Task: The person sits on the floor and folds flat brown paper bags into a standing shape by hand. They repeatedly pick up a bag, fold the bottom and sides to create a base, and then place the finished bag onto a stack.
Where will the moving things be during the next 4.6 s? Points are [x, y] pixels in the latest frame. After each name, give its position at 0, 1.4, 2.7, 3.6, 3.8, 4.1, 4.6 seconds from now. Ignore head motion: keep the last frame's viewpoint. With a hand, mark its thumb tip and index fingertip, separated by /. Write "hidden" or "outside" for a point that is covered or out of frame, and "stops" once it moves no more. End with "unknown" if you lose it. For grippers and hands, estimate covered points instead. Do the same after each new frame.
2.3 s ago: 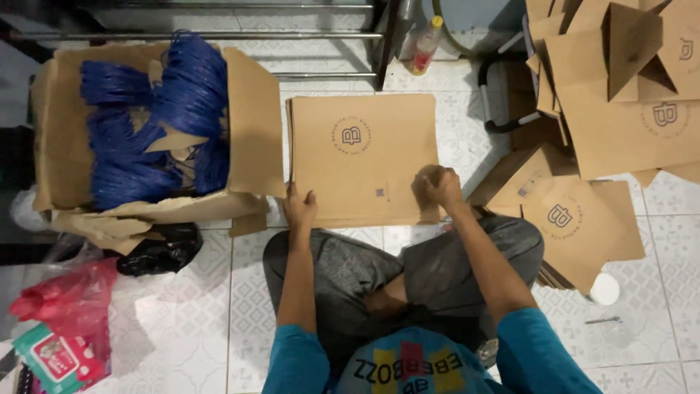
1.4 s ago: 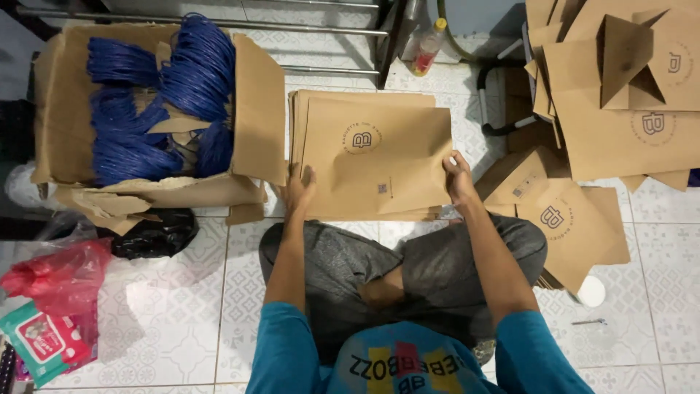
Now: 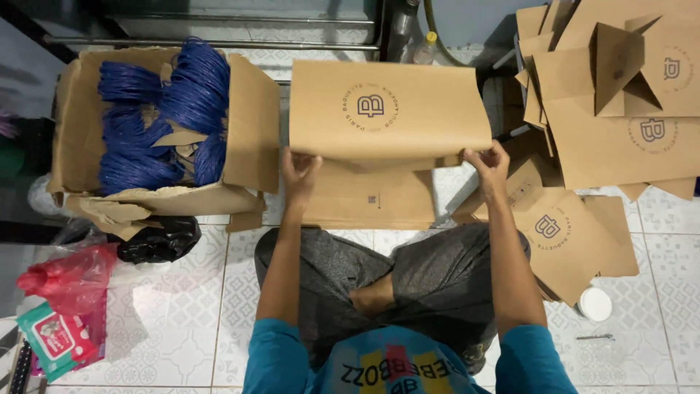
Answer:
brown paper bag with logo: [387, 114] [368, 156] [375, 198] [354, 206] [359, 207] [354, 193] [345, 209]
left hand: [320, 157]/[305, 145] [357, 211]/[352, 180] [337, 232]/[342, 225] [345, 252]/[333, 229] [373, 231]/[365, 217] [344, 235]/[339, 215] [318, 233]/[288, 220]
right hand: [460, 148]/[473, 146] [373, 207]/[374, 188] [453, 229]/[446, 224] [433, 299]/[426, 285] [378, 337]/[372, 327] [420, 202]/[430, 178] [373, 197]/[374, 183]

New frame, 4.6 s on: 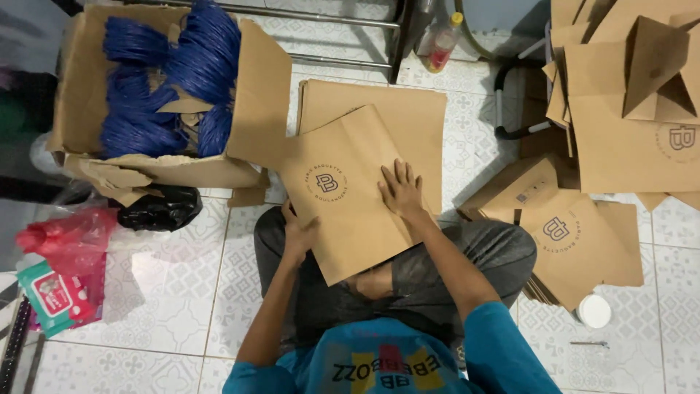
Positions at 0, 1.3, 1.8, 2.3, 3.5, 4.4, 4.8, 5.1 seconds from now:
brown paper bag with logo: [350, 193] [391, 210] [407, 211] [392, 202] [377, 162] [370, 151] [371, 150] [380, 149]
left hand: [320, 215]/[290, 199] [382, 206]/[381, 204] [333, 199]/[334, 193] [296, 180]/[299, 179] [338, 218]/[345, 202] [335, 207]/[342, 189] [330, 195]/[343, 190] [331, 180]/[349, 181]
right hand: [379, 183]/[381, 168] [427, 204]/[424, 206] [514, 204]/[509, 201] [484, 188]/[512, 161] [453, 168]/[444, 166] [400, 207]/[451, 167] [405, 200]/[452, 164] [443, 164]/[461, 152]

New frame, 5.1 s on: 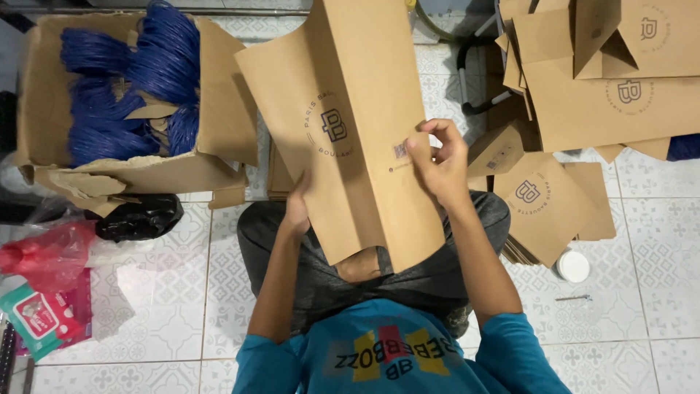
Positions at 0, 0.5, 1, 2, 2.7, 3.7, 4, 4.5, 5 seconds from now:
brown paper bag with logo: [352, 131] [407, 99] [437, 90] [441, 103] [440, 111] [359, 149] [362, 158] [359, 157] [364, 141]
left hand: [309, 167]/[328, 168] [376, 206]/[363, 186] [379, 202]/[364, 190] [372, 202]/[372, 198] [367, 205]/[367, 200] [308, 163]/[317, 158] [287, 177]/[311, 166] [309, 180]/[301, 161] [306, 142]/[294, 138]
right hand: [413, 137]/[428, 124] [453, 127]/[467, 130] [467, 131]/[482, 140] [465, 135]/[483, 141] [467, 138]/[486, 146] [441, 157]/[457, 148] [437, 158]/[434, 143] [413, 148]/[418, 136] [425, 124]/[423, 124]

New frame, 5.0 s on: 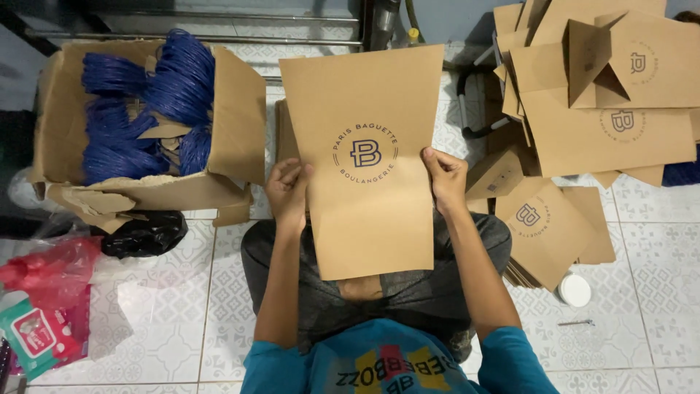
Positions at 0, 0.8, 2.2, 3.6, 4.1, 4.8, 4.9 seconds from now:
brown paper bag with logo: [366, 164] [357, 153] [347, 150] [343, 149] [342, 149] [344, 155] [344, 156]
left hand: [310, 164]/[298, 160] [330, 147]/[312, 137] [336, 212]/[331, 170] [329, 214]/[327, 173] [329, 214]/[326, 173] [330, 215]/[326, 182] [329, 214]/[325, 188]
right hand: [426, 149]/[423, 148] [391, 137]/[391, 137] [359, 223]/[353, 187] [336, 159]/[336, 136] [331, 111]/[342, 94] [352, 224]/[350, 189] [354, 232]/[350, 198]

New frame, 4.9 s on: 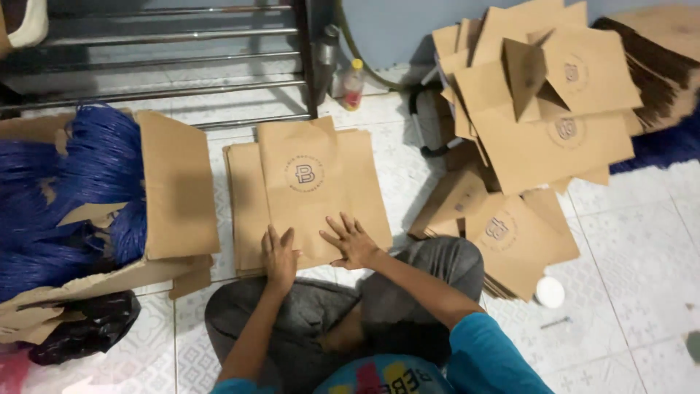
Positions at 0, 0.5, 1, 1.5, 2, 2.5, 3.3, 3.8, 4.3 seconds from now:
brown paper bag with logo: [306, 193] [326, 191] [381, 236] [368, 218] [342, 206] [349, 210] [343, 208] [347, 203] [357, 205]
left hand: [300, 254]/[291, 229] [302, 216]/[280, 194] [392, 279]/[378, 224] [361, 252]/[338, 233] [356, 266]/[336, 251] [342, 269]/[317, 247] [327, 250]/[324, 235] [336, 262]/[337, 252] [348, 274]/[346, 266]
right hand: [329, 270]/[319, 235] [340, 255]/[337, 247] [374, 228]/[367, 195] [379, 265]/[373, 220] [380, 236]/[372, 223] [378, 262]/[359, 239] [376, 241]/[381, 225] [375, 264]/[375, 256] [362, 275]/[356, 269]

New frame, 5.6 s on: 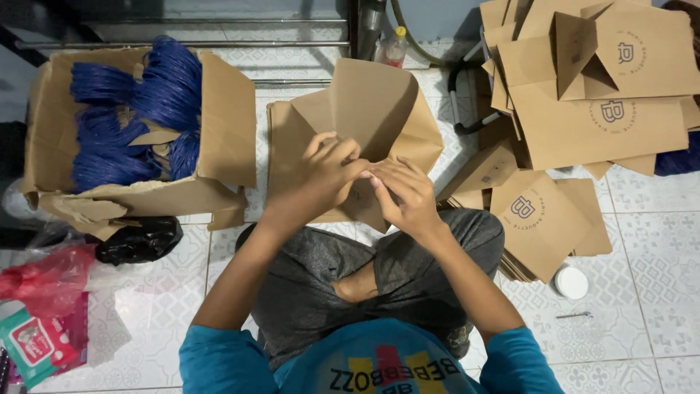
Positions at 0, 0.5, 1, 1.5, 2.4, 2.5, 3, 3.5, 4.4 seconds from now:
left hand: [362, 175]/[364, 171] [361, 169]/[364, 163] [348, 167]/[360, 156] [350, 172]/[355, 166] [350, 167]/[352, 162] [347, 165]/[351, 163] [335, 181]/[353, 173] [341, 176]/[351, 162] [331, 172]/[334, 177]
right hand: [367, 179]/[363, 174] [374, 179]/[370, 173] [375, 187]/[383, 174] [375, 189]/[382, 174] [355, 172]/[351, 167] [357, 175]/[356, 168] [355, 174]/[354, 171] [370, 184]/[390, 153] [388, 157]/[400, 158]

